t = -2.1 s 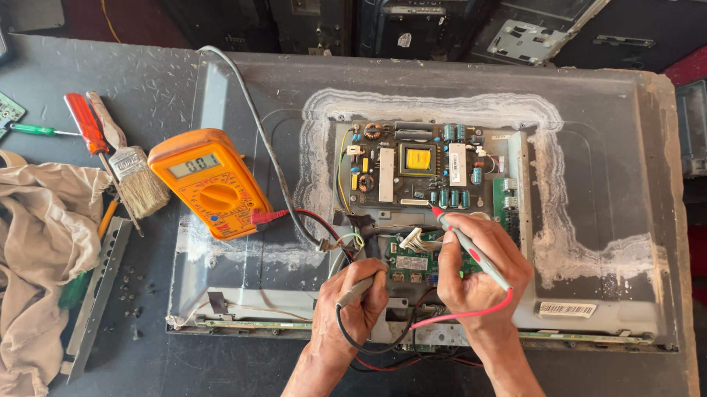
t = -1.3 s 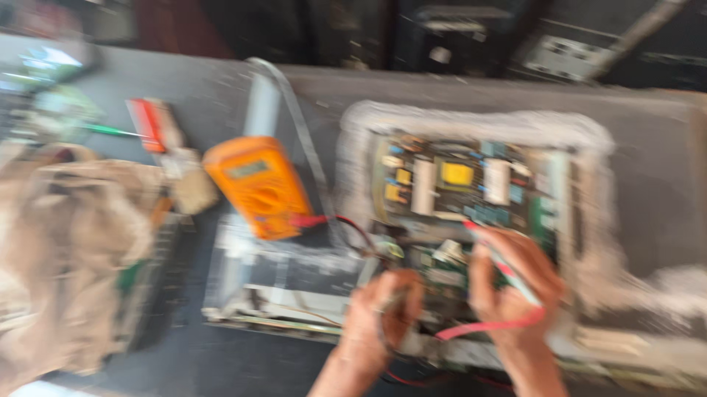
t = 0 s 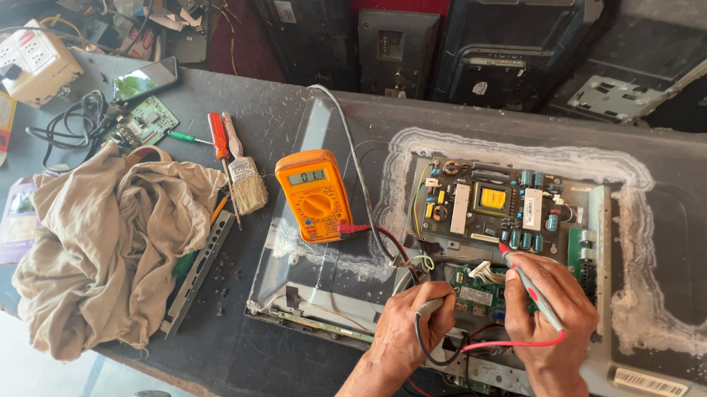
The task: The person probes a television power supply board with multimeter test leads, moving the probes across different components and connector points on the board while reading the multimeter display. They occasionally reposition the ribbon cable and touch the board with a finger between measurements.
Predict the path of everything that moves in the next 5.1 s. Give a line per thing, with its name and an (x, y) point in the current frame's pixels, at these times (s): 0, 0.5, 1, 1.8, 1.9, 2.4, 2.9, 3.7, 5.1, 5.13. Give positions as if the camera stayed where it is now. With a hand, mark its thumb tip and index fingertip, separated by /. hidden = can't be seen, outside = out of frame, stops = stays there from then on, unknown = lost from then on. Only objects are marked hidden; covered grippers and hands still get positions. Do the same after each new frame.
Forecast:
grey test probe with red lead: (534, 291) (533, 282) (532, 282) (454, 310) (399, 282) (318, 221) (315, 228) (638, 366) (551, 284) (551, 284)
grey test probe with black lead: (431, 308) (437, 298) (437, 296) (318, 346) (286, 319) (292, 211) (297, 207) (391, 323) (415, 302) (415, 302)
left hand: (452, 305)/(448, 294) (456, 300)/(451, 286) (456, 299)/(450, 286) (336, 281)/(350, 295) (292, 268)/(318, 283) (300, 220)/(282, 186) (304, 216)/(299, 190) (434, 299)/(421, 286) (441, 299)/(444, 286) (441, 299)/(444, 286)
right hand: (516, 271)/(516, 255) (519, 266)/(520, 250) (518, 266)/(519, 250) (442, 262)/(429, 250) (400, 250)/(384, 233) (322, 208)/(325, 198) (331, 219)/(317, 199) (630, 303)/(587, 283) (511, 257)/(520, 245) (511, 257)/(521, 246)

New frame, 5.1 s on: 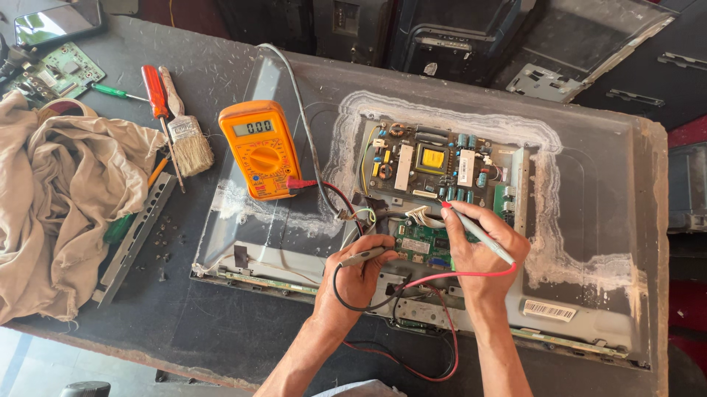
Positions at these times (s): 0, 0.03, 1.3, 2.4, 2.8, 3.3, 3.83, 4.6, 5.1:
grey test probe with black lead: (362, 257) (362, 257) (365, 263) (372, 268) (378, 264) stops
left hand: (386, 253)/(388, 241) (386, 253)/(388, 241) (380, 257)/(390, 243) (391, 261)/(395, 244) (395, 263)/(396, 247) (392, 262)/(396, 246) (398, 261)/(397, 247) (386, 265)/(396, 245) (387, 266)/(395, 245)

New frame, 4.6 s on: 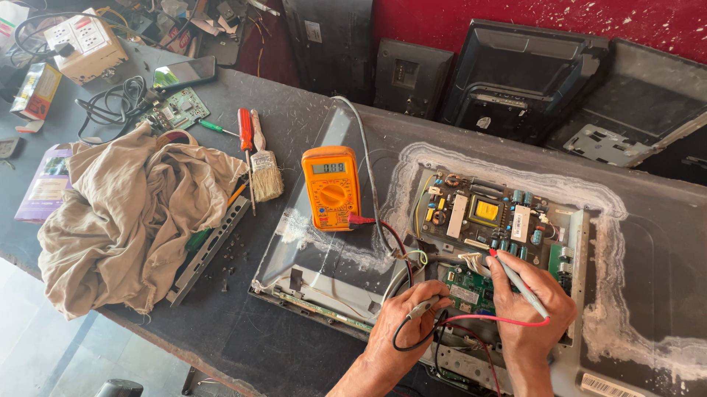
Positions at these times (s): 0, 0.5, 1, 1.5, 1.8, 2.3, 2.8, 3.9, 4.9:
grey test probe with black lead: (422, 308) (422, 307) (419, 307) (433, 305) (443, 296) (445, 284) (443, 283) (440, 285) (433, 291)
left hand: (431, 309)/(443, 290) (432, 310)/(442, 290) (436, 305)/(441, 287) (440, 310)/(447, 292) (437, 308)/(448, 286) (452, 294)/(448, 282) (451, 293)/(449, 282) (444, 300)/(451, 286) (435, 311)/(446, 287)

